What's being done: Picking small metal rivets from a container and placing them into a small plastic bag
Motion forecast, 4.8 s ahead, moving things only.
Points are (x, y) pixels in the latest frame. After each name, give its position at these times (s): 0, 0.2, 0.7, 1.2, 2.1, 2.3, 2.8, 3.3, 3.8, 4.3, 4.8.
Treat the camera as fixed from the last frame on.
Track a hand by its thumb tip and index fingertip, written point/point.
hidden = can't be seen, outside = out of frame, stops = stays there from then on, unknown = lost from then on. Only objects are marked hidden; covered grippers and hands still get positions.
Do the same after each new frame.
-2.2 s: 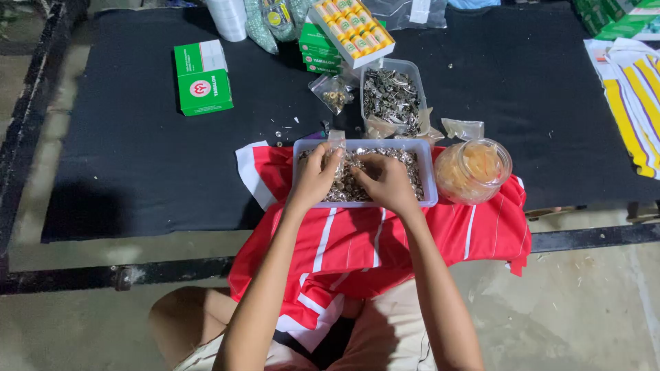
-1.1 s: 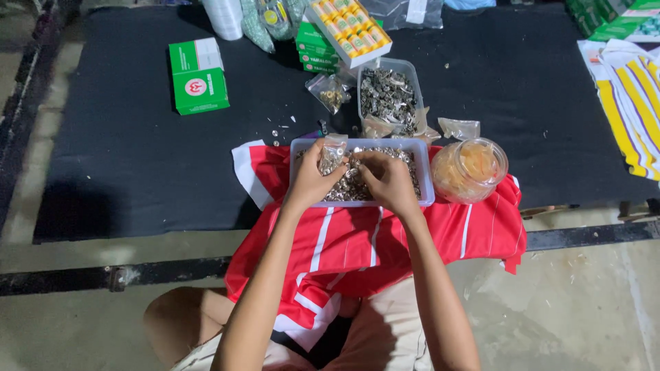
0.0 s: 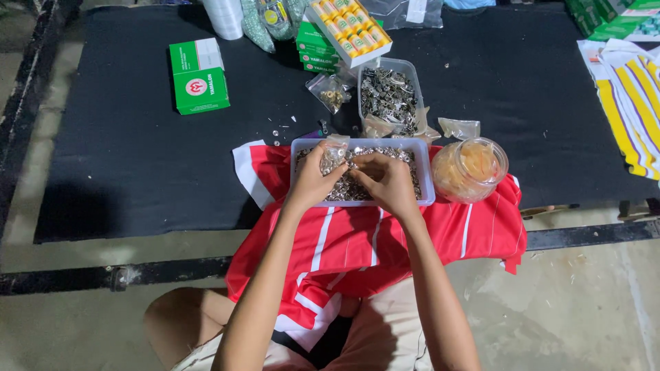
small plastic bag filled with rivets: (333, 155) (332, 156) (336, 158) (344, 163) (342, 163) (347, 160) (409, 117) (403, 123) (398, 125) (403, 132) (400, 131)
left hand: (348, 167)/(343, 148) (350, 169)/(343, 149) (351, 161)/(350, 151) (356, 174)/(362, 150) (353, 165)/(356, 157) (350, 162)/(355, 153) (353, 169)/(344, 173) (356, 186)/(350, 178) (357, 187)/(358, 181) (367, 217)/(365, 175) (366, 220)/(362, 180)
right hand: (349, 174)/(349, 159) (354, 170)/(350, 159) (358, 165)/(361, 152) (365, 160)/(365, 151) (355, 166)/(357, 162) (360, 159)/(358, 161) (429, 108)/(429, 104) (415, 118)/(414, 118) (406, 124)/(409, 121) (399, 136)/(405, 129) (406, 132)/(406, 127)

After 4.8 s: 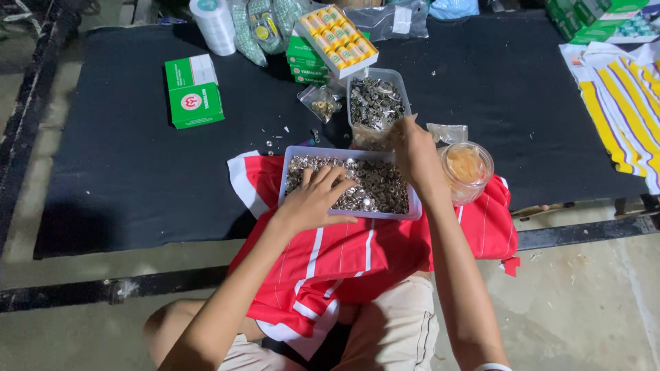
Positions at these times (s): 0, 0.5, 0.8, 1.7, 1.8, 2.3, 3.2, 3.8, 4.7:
small clear zip bag: hidden hidden hidden hidden hidden hidden (383, 263) (362, 245) (343, 235)
left hand: (357, 224)/(352, 186) (362, 226)/(355, 184) (377, 201)/(363, 167) (380, 198)/(371, 181) (377, 200)/(370, 180) (378, 199)/(368, 178) (377, 245)/(381, 244) (341, 230)/(339, 230) (328, 233)/(322, 225)
right hand: (392, 137)/(393, 133) (379, 140)/(383, 136) (384, 140)/(398, 120) (447, 157)/(446, 163) (449, 156)/(448, 159) (465, 163)/(472, 162) (400, 249)/(400, 247) (385, 240)/(396, 222) (360, 235)/(362, 229)

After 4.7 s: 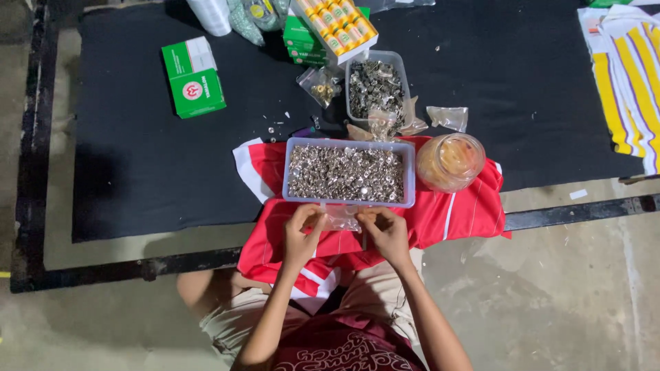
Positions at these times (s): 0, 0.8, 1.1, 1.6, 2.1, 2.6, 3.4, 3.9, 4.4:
small clear zip bag: (341, 218) (341, 215) (341, 224) (339, 228) (332, 237) (332, 228) (331, 232) (329, 239) (327, 248)
left hand: (328, 217)/(322, 210) (325, 217)/(322, 215) (322, 217)/(322, 214) (323, 215)/(325, 213) (299, 223)/(333, 216) (333, 230)/(335, 228) (336, 226)/(336, 218) (336, 227)/(342, 208) (334, 233)/(335, 227)
right hand: (357, 217)/(359, 211) (362, 216)/(362, 212) (361, 224)/(364, 214) (348, 212)/(344, 210) (344, 240)/(340, 234) (337, 232)/(337, 222) (341, 225)/(342, 222) (343, 220)/(343, 219) (338, 232)/(344, 230)

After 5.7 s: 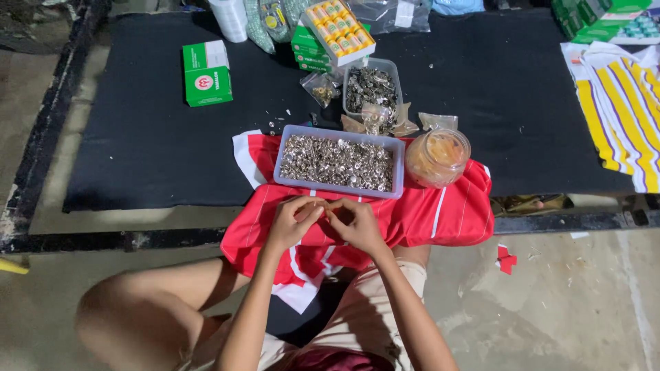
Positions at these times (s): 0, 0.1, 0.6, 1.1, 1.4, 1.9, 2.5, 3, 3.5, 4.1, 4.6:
small clear zip bag: (319, 213) (319, 212) (323, 207) (326, 203) (325, 205) (323, 212) (325, 210) (327, 211) (324, 210) (307, 199) (317, 206)
left hand: (323, 210)/(325, 204) (323, 209)/(325, 202) (317, 202)/(316, 196) (318, 199)/(312, 196) (319, 200)/(314, 197) (324, 214)/(326, 200) (325, 199)/(331, 205) (326, 199)/(334, 204) (332, 208)/(327, 220) (327, 205)/(313, 183) (331, 215)/(327, 192)
right hand: (327, 214)/(323, 207) (326, 215)/(323, 207) (334, 209)/(329, 199) (331, 206)/(325, 194) (331, 207)/(327, 195) (331, 211)/(328, 206) (328, 209)/(321, 197) (330, 210)/(326, 203) (329, 211)/(324, 200) (344, 178)/(347, 167) (352, 165)/(353, 157)

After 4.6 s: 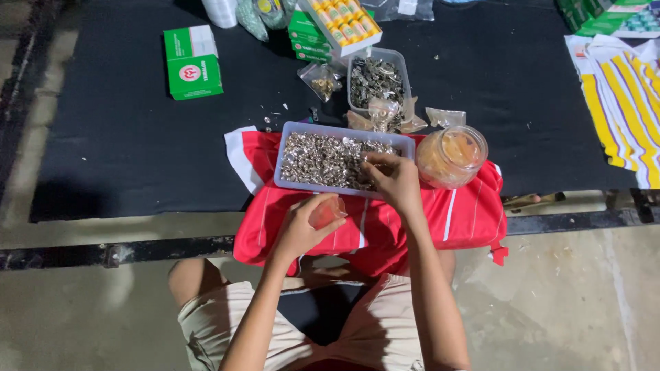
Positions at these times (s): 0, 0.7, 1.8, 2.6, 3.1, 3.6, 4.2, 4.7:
right hand: (362, 166)/(363, 157) (366, 155)/(360, 144) (365, 155)/(356, 143) (359, 152)/(358, 148) (353, 162)/(350, 157) (339, 201)/(343, 193) (359, 171)/(364, 161) (352, 180)/(356, 170)

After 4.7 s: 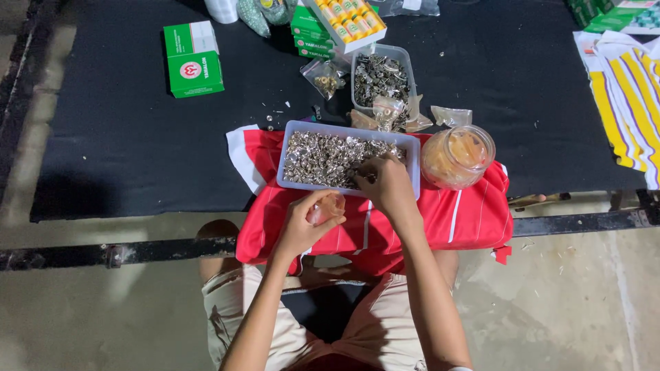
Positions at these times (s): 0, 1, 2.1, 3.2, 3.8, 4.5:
small clear zip bag: (327, 208) (324, 208) (320, 203) (332, 169) (334, 172) (332, 123)
left hand: (345, 219)/(340, 193) (344, 217)/(338, 192) (335, 210)/(330, 189) (349, 169)/(349, 155) (345, 168)/(348, 158) (343, 128)/(350, 116)
right hand: (356, 180)/(360, 170) (360, 173)/(357, 162) (333, 168)/(330, 162) (350, 162)/(343, 152) (348, 164)/(346, 156) (347, 169)/(341, 159)

